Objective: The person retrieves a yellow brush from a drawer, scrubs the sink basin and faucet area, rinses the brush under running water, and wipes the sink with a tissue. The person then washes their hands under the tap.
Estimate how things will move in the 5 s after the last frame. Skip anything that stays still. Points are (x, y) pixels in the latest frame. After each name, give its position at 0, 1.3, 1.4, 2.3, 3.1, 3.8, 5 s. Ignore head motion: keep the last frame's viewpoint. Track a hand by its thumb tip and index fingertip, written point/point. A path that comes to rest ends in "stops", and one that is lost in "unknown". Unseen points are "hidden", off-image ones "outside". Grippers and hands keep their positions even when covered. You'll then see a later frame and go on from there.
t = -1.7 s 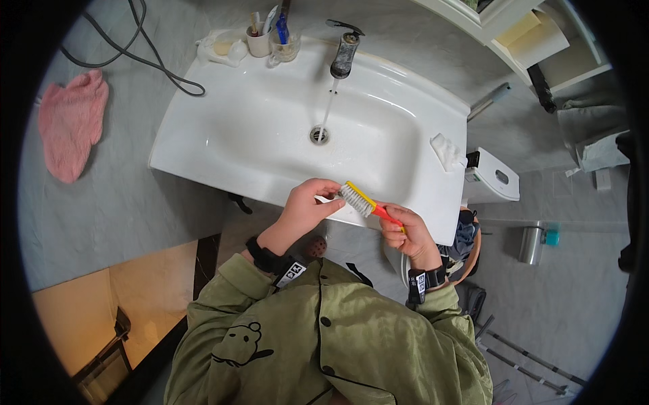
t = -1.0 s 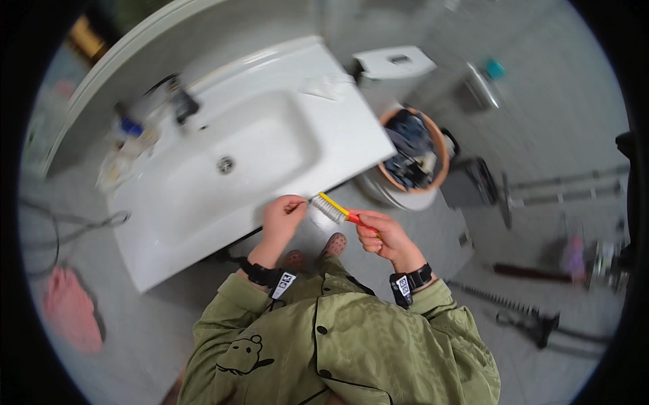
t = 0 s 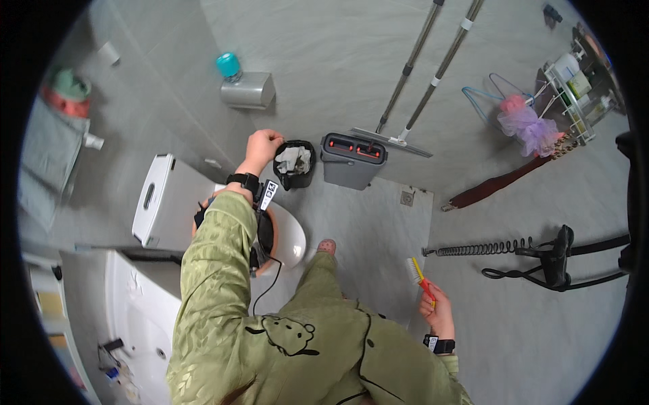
yellow and red scrub brush: (422, 281) (418, 207) (416, 221) (214, 371) (156, 369) (164, 377) (165, 370)
left hand: (280, 140)/(279, 139) (279, 96)/(277, 98) (281, 119)/(278, 120) outside outside stops
right hand: (432, 287)/(425, 280) (428, 208)/(420, 205) (426, 224)/(418, 221) (217, 372)/(218, 370) (158, 372)/(159, 368) (166, 379)/(168, 378) (164, 372)/(162, 365)

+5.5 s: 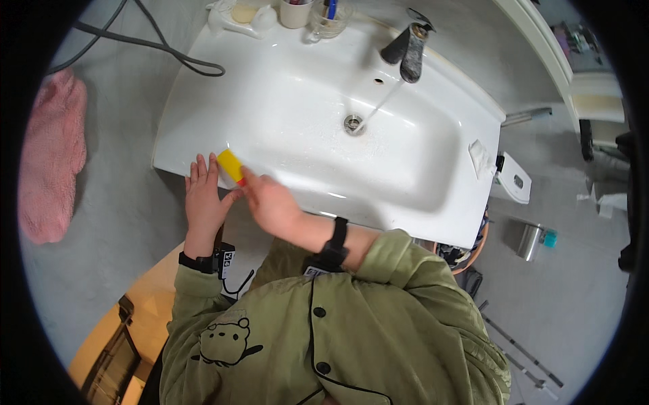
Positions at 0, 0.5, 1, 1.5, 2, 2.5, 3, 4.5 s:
yellow and red scrub brush: (236, 173) (373, 229) (301, 209) (347, 209) (430, 231) (441, 229) (437, 219) (449, 144)
left hand: (237, 190)/(209, 155) (245, 206)/(215, 171) (226, 208)/(196, 174) (219, 197)/(193, 165) (223, 191)/(199, 159) (229, 188)/(209, 152) (234, 187)/(217, 150) (230, 193)/(212, 150)
right hand: (254, 194)/(250, 166) (377, 246)/(378, 229) (303, 227)/(309, 223) (336, 222)/(337, 226) (418, 234)/(415, 238) (431, 238)/(440, 230) (437, 237)/(443, 225) (455, 156)/(451, 152)

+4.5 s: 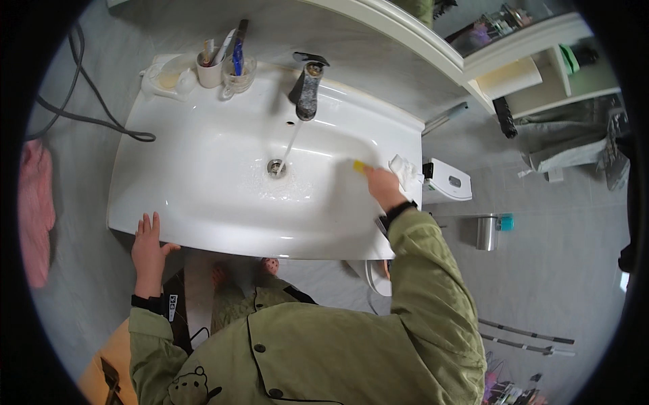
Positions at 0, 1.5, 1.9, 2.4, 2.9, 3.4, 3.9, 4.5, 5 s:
yellow and red scrub brush: (364, 168) (320, 99) (394, 134) (296, 166) (280, 181) (292, 162) (276, 189) (203, 153) (203, 147)
left hand: (173, 250)/(152, 214) (174, 246)/(151, 208) (175, 253)/(153, 213) (170, 251)/(152, 214) (170, 253)/(150, 217) (171, 254)/(150, 218) (167, 255)/(146, 223) (158, 251)/(138, 219) (159, 250)/(138, 218)
right hand: (371, 178)/(368, 175) (326, 113)/(335, 102) (388, 140)/(391, 133) (306, 170)/(302, 152) (290, 181)/(288, 174) (290, 175)/(294, 172) (271, 198)/(273, 203) (196, 154)/(198, 166) (199, 152)/(198, 162)

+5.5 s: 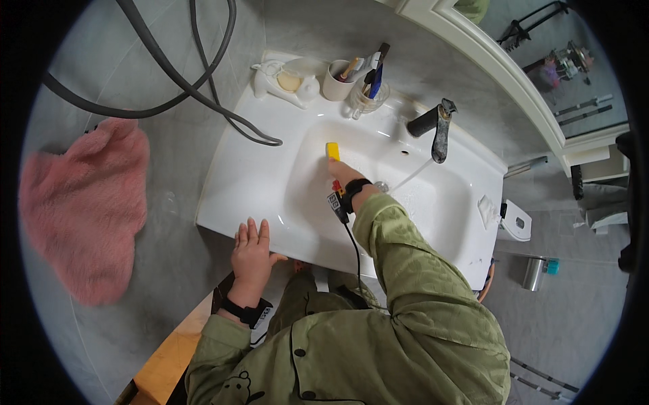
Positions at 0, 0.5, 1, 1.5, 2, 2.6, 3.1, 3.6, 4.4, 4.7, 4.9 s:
yellow and red scrub brush: (334, 158) (338, 150) (333, 143) (335, 139) (345, 148) (335, 138) (346, 152) (372, 153) (377, 145) (368, 142) (344, 135)
right hand: (325, 159)/(323, 171) (343, 149)/(344, 148) (350, 151)/(351, 152) (353, 144)/(352, 145) (352, 147)/(352, 148) (352, 144)/(352, 146) (343, 153)/(338, 160) (379, 146)/(367, 139) (385, 144)/(371, 136) (373, 132)/(369, 131) (348, 127)/(342, 127)

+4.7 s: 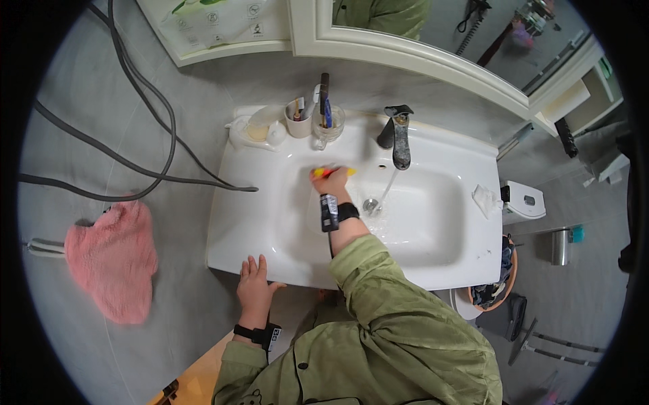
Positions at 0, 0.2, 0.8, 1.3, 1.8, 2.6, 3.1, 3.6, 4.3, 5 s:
yellow and red scrub brush: (336, 172) (314, 171) (278, 177) (297, 188) (276, 200) (284, 193) (290, 194) (295, 201) (289, 195) (268, 229)
left hand: (282, 287)/(260, 258) (280, 287)/(259, 258) (252, 284)/(236, 255) stops
right hand: (339, 162)/(333, 162) (316, 163)/(310, 165) (278, 171)/(270, 178) (286, 175)/(284, 182) (275, 191)/(269, 209) (282, 186)/(275, 200) (290, 188)/(284, 203) (287, 188)/(283, 206) (286, 187)/(280, 202) (257, 229)/(265, 245)

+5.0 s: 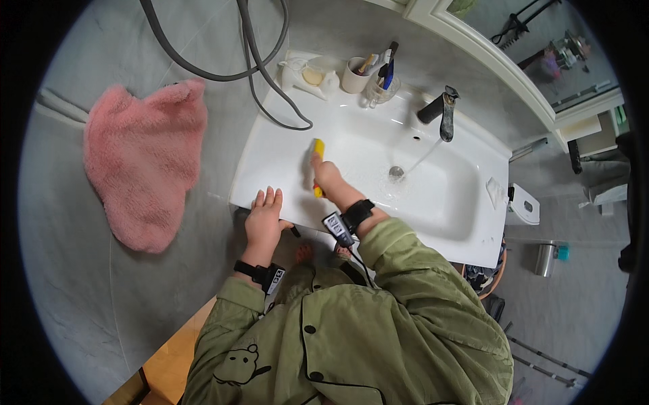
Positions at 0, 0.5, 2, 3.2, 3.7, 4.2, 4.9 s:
yellow and red scrub brush: (318, 162) (331, 126) (347, 161) (321, 208) (339, 211) (314, 189) hidden
right hand: (309, 160)/(308, 180) (326, 133)/(337, 135) (342, 163)/(345, 173) (314, 201)/(316, 207) (337, 219)/(342, 218) (307, 201)/(315, 196) (435, 229)/(436, 229)

